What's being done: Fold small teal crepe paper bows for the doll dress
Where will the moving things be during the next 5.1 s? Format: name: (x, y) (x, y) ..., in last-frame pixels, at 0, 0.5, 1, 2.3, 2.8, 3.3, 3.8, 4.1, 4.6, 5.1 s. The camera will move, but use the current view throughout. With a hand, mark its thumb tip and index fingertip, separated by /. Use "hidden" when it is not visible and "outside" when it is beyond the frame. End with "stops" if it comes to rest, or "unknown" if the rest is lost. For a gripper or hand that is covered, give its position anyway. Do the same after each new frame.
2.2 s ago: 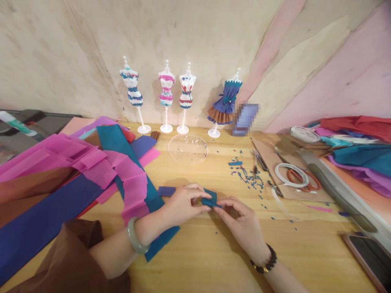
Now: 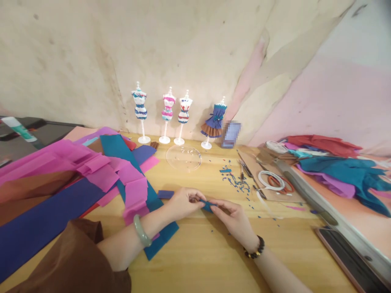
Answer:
left hand: (205, 205)/(207, 204) (203, 202)/(206, 200) (204, 201)/(207, 200) (207, 208)/(210, 211) (206, 208)/(208, 212) (205, 203)/(208, 201) stops
right hand: (211, 207)/(207, 203) (214, 206)/(210, 203) (216, 205)/(210, 202) (213, 209)/(211, 197) (213, 208)/(212, 196) (214, 207)/(213, 196) (213, 208)/(210, 206) stops

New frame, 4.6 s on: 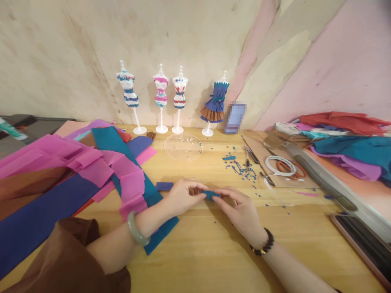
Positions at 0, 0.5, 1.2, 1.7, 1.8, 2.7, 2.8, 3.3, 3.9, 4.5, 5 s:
small teal crepe paper piece: (210, 195) (209, 193) (210, 193) (209, 194) (209, 194) (207, 198) (206, 201) (206, 202) (207, 203) stops

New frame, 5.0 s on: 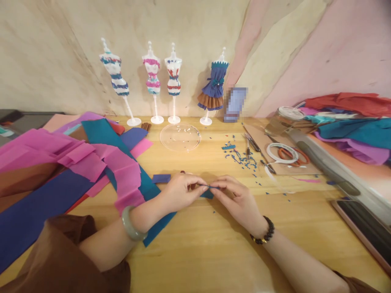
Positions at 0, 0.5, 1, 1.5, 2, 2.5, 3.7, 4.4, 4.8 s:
left hand: (207, 188)/(209, 191) (205, 185)/(209, 177) (204, 183)/(206, 184) (205, 187)/(208, 185) (205, 186)/(208, 181) (205, 185)/(208, 181) (206, 188)/(209, 188) stops
right hand: (212, 189)/(209, 189) (212, 189)/(211, 184) (214, 188)/(210, 180) (214, 188)/(210, 185) (215, 188)/(211, 184) (215, 187)/(210, 184) stops

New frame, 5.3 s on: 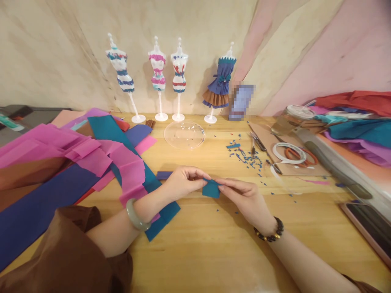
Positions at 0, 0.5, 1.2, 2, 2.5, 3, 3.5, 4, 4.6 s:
left hand: (209, 183)/(210, 180) (211, 186)/(213, 183) (212, 190)/(213, 190) (211, 185)/(208, 179) (211, 187)/(213, 183) (210, 186)/(212, 182) (210, 183)/(211, 183) (211, 186)/(212, 188) (209, 185)/(211, 182)

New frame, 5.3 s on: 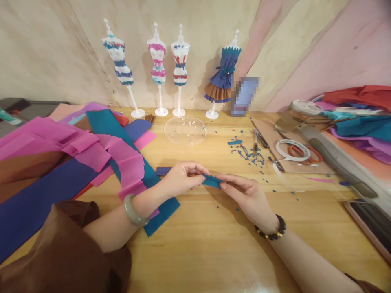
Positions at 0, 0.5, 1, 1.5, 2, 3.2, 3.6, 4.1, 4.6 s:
left hand: (207, 180)/(209, 177) (211, 183)/(207, 179) (213, 185)/(215, 183) (212, 184)/(214, 186) (211, 183)/(214, 179) (207, 182)/(211, 179) stops

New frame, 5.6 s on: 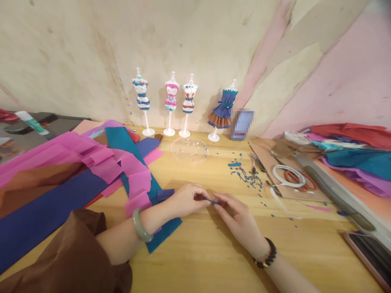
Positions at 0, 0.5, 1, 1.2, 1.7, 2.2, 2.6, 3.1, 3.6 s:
small teal crepe paper piece: (212, 201) (213, 201) (213, 197) (213, 195) (214, 190) (213, 193) (211, 189) (211, 189) (210, 192)
left hand: (212, 203)/(213, 204) (210, 202)/(212, 203) (208, 197)/(211, 195) (204, 190)/(208, 182) (202, 194)/(210, 185) stops
right hand: (216, 204)/(211, 197) (216, 204)/(211, 195) (214, 202)/(208, 201) (215, 201)/(210, 197) (216, 195)/(213, 195) (214, 197)/(211, 195) (212, 194)/(209, 191) stops

